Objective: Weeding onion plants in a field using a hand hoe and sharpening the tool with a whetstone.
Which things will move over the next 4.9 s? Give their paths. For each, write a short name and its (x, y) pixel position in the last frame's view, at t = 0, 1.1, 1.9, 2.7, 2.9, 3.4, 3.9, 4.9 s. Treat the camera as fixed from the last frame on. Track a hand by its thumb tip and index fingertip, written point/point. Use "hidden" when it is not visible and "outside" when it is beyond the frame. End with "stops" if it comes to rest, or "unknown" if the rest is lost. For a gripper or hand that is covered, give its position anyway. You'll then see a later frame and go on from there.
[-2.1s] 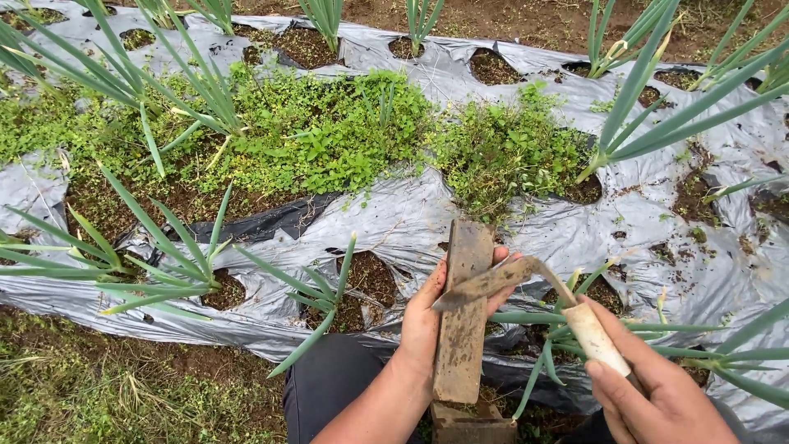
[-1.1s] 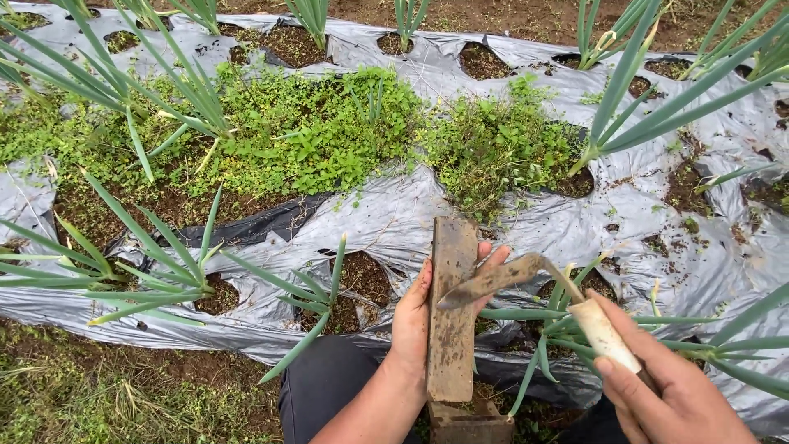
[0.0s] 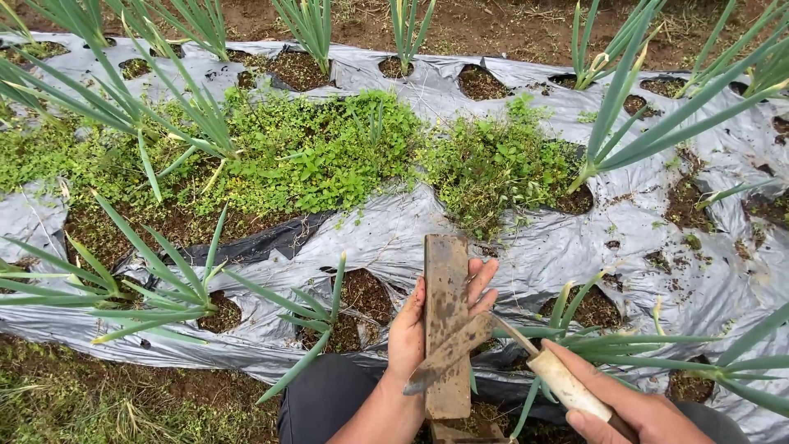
small hand hoe with wooden handle: (540, 358) (598, 335) (564, 348) (787, 333) (695, 407) (495, 356) (495, 329) (513, 340)
rectangular brown whetstone: (448, 327) (457, 341) (458, 337) (452, 333) (454, 348) (459, 371) (456, 358) (710, 376)
left hand: (422, 278)/(465, 253) (437, 284)/(482, 266) (434, 286)/(481, 266) (425, 284)/(473, 257) (429, 293)/(473, 262) (439, 329)/(486, 316) (451, 329)/(466, 291) (470, 347)/(499, 323)
right hand: (579, 393)/(556, 332) (633, 383)/(613, 312) (603, 387)/(585, 322) (769, 359)/(745, 313) (620, 385)/(617, 390) (537, 344)/(511, 335) (508, 372)/(507, 367) (688, 369)/(723, 306)

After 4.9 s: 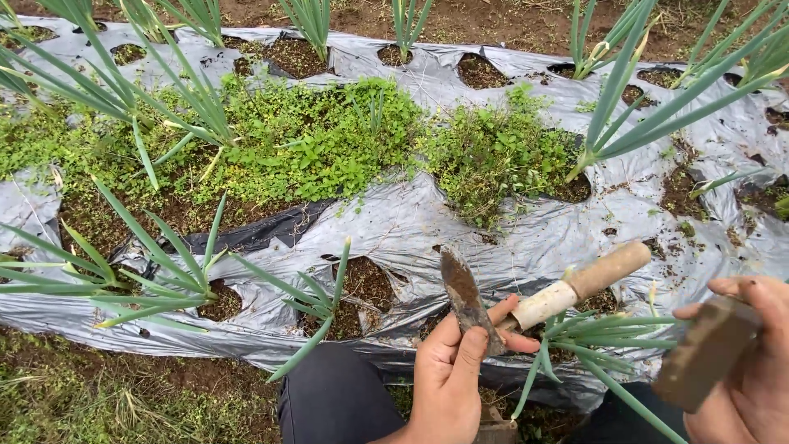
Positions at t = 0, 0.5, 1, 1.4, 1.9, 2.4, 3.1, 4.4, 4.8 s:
small hand hoe with wooden handle: (519, 318) (493, 337) (512, 367) (499, 334) (505, 366) (511, 375) (508, 374) (529, 388) (507, 364)
rectangular brown whetstone: (706, 353) (561, 335) (576, 305) (549, 338) (565, 284) (578, 263) (533, 299) (545, 349) (573, 267)
left hand: (477, 325)/(504, 303) (456, 355)/(459, 318) (465, 367)/(464, 336) (461, 366)/(464, 338) (438, 362)/(463, 339) (459, 364)/(474, 354) (459, 351)/(472, 339) (456, 344)/(465, 325) (458, 343)/(467, 327)
right hand: (685, 346)/(720, 286) (591, 353)/(572, 277) (603, 249)/(603, 275) (594, 253)/(593, 271) (601, 233)/(611, 257) (599, 211)/(608, 236) (558, 216)/(580, 235) (598, 227)/(611, 248) (599, 221)/(613, 245)

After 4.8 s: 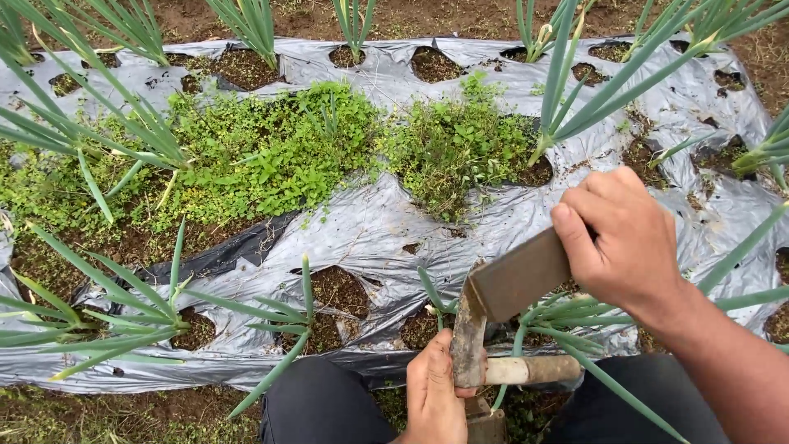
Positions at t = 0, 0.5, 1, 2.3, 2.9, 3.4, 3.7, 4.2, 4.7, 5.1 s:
small hand hoe with wooden handle: (487, 370) (490, 379) (487, 367) (493, 388) (487, 398) (486, 388) (469, 385) (457, 403) (465, 414) (471, 401)
rectangular brown whetstone: (533, 268) (512, 281) (517, 231) (539, 245) (531, 264) (600, 200) (559, 281) (569, 233) (462, 297) (497, 280)
left hand: (435, 356)/(445, 336) (441, 344)/(449, 323) (440, 348)/(449, 330) (454, 353)/(469, 346) (445, 357)/(460, 341) (440, 330)/(476, 337) (435, 303)/(436, 351) (464, 329)/(456, 361) (453, 318)/(468, 359) (457, 310)/(487, 340)
right hand: (550, 219)/(569, 240) (532, 168)/(554, 193) (532, 179)/(549, 212) (559, 182)/(571, 222) (546, 214)/(562, 242) (624, 175)/(604, 223) (580, 300)/(581, 240) (497, 299)/(508, 276) (480, 310)/(469, 301) (480, 296)/(471, 281)

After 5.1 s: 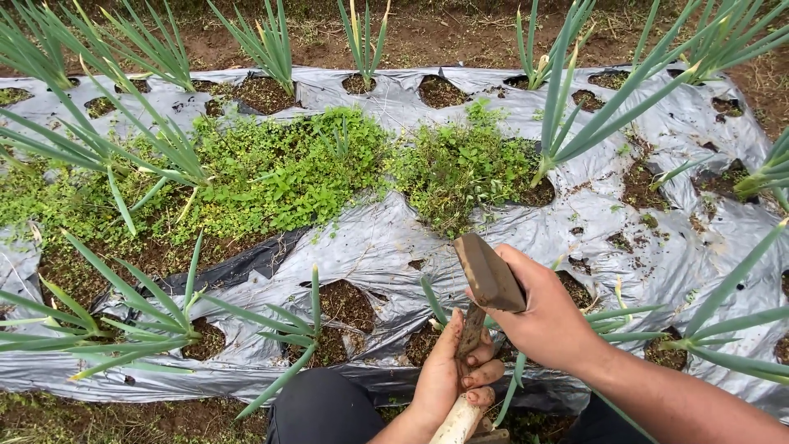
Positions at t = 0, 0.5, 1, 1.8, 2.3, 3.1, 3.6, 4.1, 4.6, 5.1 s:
small hand hoe with wooden handle: (469, 397) (461, 395) (466, 406) (485, 417) (478, 417) (482, 438) (469, 410) (446, 381) (503, 411) (537, 384)
rectangular brown whetstone: (493, 279) (510, 269) (474, 293) (465, 286) (474, 299) (491, 314) (610, 214) (505, 327) (587, 333) outside
left hand: (456, 310)/(484, 339) (432, 306)/(462, 333) (433, 312)/(471, 342) (447, 318)/(480, 354) (443, 320)/(481, 356) (453, 330)/(485, 371) (433, 318)/(465, 354) (388, 312)/(430, 325) (449, 312)/(486, 350) (497, 284)/(527, 326)
right hand: (476, 294)/(468, 279) (518, 314)/(511, 270) (500, 314)/(496, 280) (499, 309)/(497, 271) (507, 319)/(502, 286) (530, 334)/(522, 294) (614, 247)/(566, 219) (514, 357)/(490, 325) (602, 372)/(615, 296) outside

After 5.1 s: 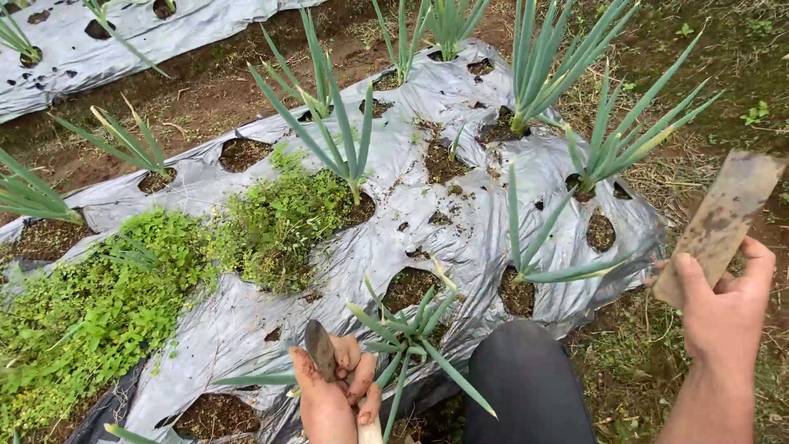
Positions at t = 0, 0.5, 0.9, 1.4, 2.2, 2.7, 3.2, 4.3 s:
small hand hoe with wooden handle: (366, 416) (385, 390) (381, 393) (348, 404) (326, 251) (422, 163) (394, 193) (385, 199)
rectangular brown whetstone: (719, 227) (546, 189) (537, 195) stops
left hand: (296, 343)/(343, 364) (323, 324)/(369, 345) (308, 329)/(354, 346) (249, 360)/(309, 365) (152, 329)/(207, 221) (297, 199)/(303, 197) (264, 265)/(281, 268) (327, 247)/(332, 233)
right hand: (688, 257)/(721, 238) (555, 211)/(562, 199) (551, 212)/(553, 202) (641, 202)/(619, 190) (364, 324)/(357, 312) (433, 209)/(439, 197) (397, 214)/(403, 219) (378, 229)/(392, 229)

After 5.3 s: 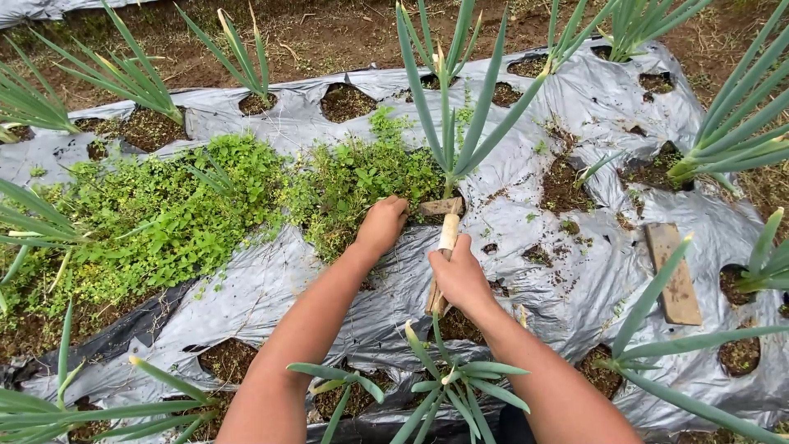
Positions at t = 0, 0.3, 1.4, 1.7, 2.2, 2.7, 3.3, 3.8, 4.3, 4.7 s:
small hand hoe with wooden handle: (451, 217) (443, 221) (450, 215) (462, 204) (453, 218) (464, 213) (463, 215) (455, 216) (475, 215) (459, 219)
left hand: (405, 219)/(404, 218) (404, 218)/(403, 216) (400, 222)/(405, 220) (398, 220)/(399, 218) (400, 222)/(397, 217) (390, 214)/(389, 211) (415, 212)/(413, 204) (412, 207)/(408, 207) (419, 204)/(417, 190) (416, 198)/(414, 194)
right hand: (432, 260)/(446, 255) (430, 265)/(443, 257) (438, 258)/(450, 253) (446, 251)/(454, 248) (437, 253)/(446, 254) (446, 253)/(454, 252) (439, 243)/(448, 247) (432, 251)/(445, 255) (454, 233)/(454, 242) (433, 236)/(439, 246)

